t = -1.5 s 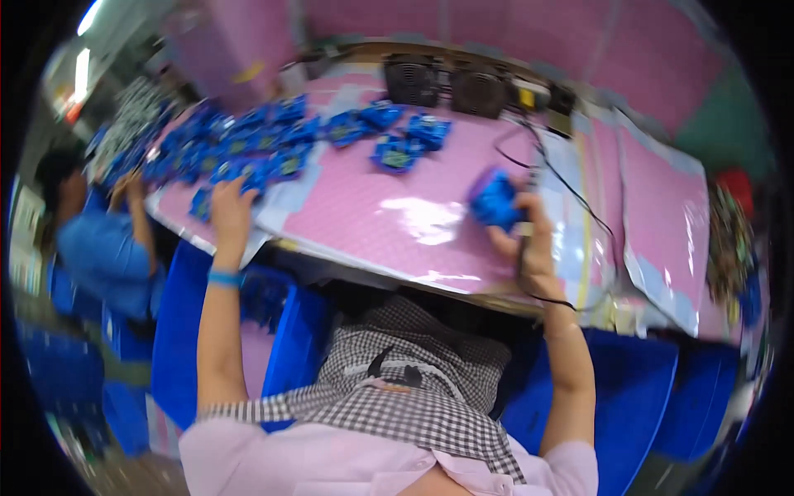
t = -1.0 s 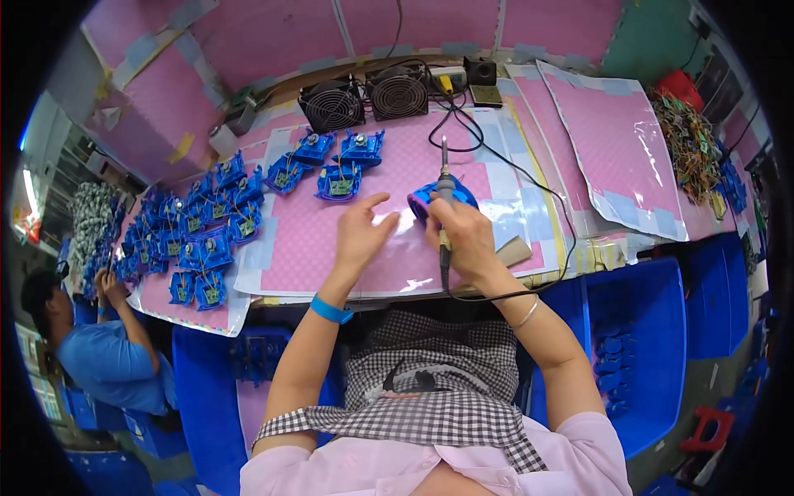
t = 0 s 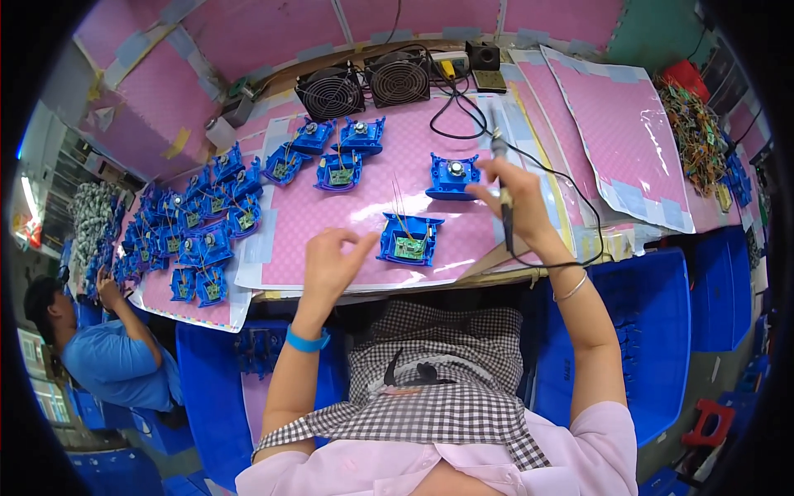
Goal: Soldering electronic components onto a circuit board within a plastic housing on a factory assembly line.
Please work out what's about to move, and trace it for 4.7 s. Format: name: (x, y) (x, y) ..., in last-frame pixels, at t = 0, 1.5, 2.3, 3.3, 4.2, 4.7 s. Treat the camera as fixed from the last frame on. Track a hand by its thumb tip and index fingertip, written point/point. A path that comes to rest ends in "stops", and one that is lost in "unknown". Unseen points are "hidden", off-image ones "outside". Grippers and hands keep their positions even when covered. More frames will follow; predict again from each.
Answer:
soldering iron: (504, 186) (505, 235) (524, 224) stops
blue housing half with small speaker: (454, 176) (439, 196) stops
left hand: (363, 235)/(352, 241) (421, 201)/(419, 197) (435, 204)/(438, 197) (380, 198)/(378, 196) (424, 201)/(421, 197) (437, 212)/(438, 205)
right hand: (478, 182)/(495, 175) (489, 226)/(484, 216) (505, 216)/(501, 208) stops

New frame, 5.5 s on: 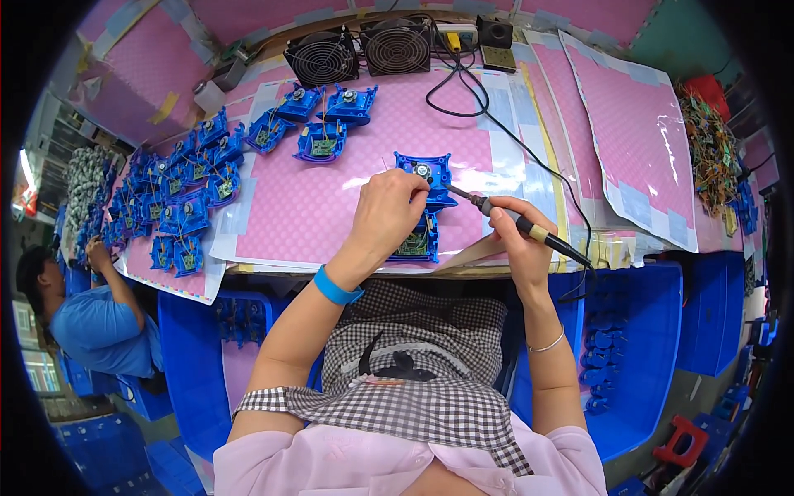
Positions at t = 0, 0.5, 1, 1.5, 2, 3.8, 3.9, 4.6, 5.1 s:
soldering iron: (516, 222) (536, 211) (535, 216) (515, 217) (520, 216) (535, 218) (535, 217) (526, 225) (497, 217)
left hand: (423, 194)/(423, 187) (422, 192)/(424, 189) (424, 193)/(425, 187) (424, 192)/(424, 186) (424, 192)/(424, 189) (423, 188)/(422, 186) (423, 187)/(422, 184) (377, 192)/(369, 192) (413, 185)/(409, 178)
right hand: (495, 211)/(494, 198) (519, 200)/(516, 189) (512, 203)/(510, 192) (490, 206)/(488, 196) (497, 203)/(497, 190) (516, 206)/(514, 195) (516, 206)/(514, 195) (506, 216)/(503, 203) (476, 207)/(475, 195)

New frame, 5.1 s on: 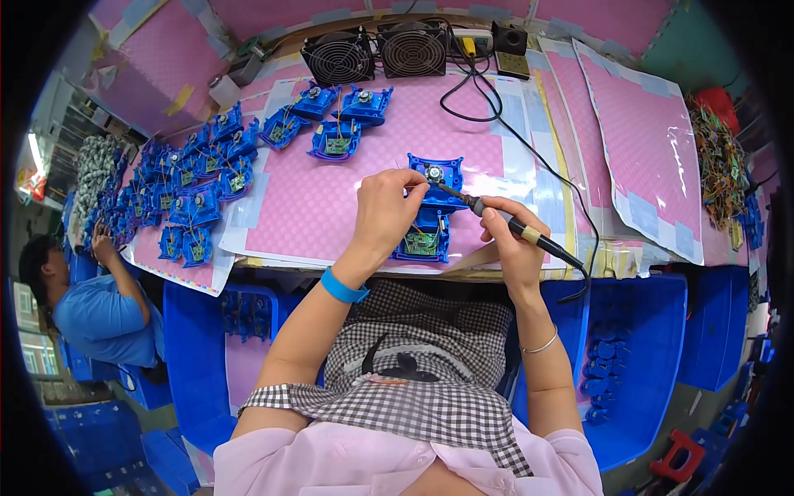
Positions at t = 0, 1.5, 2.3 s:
soldering iron: (506, 221) (518, 218) (569, 230)
right hand: (486, 211)/(485, 199) (496, 208)/(495, 196) (563, 218)/(562, 202)

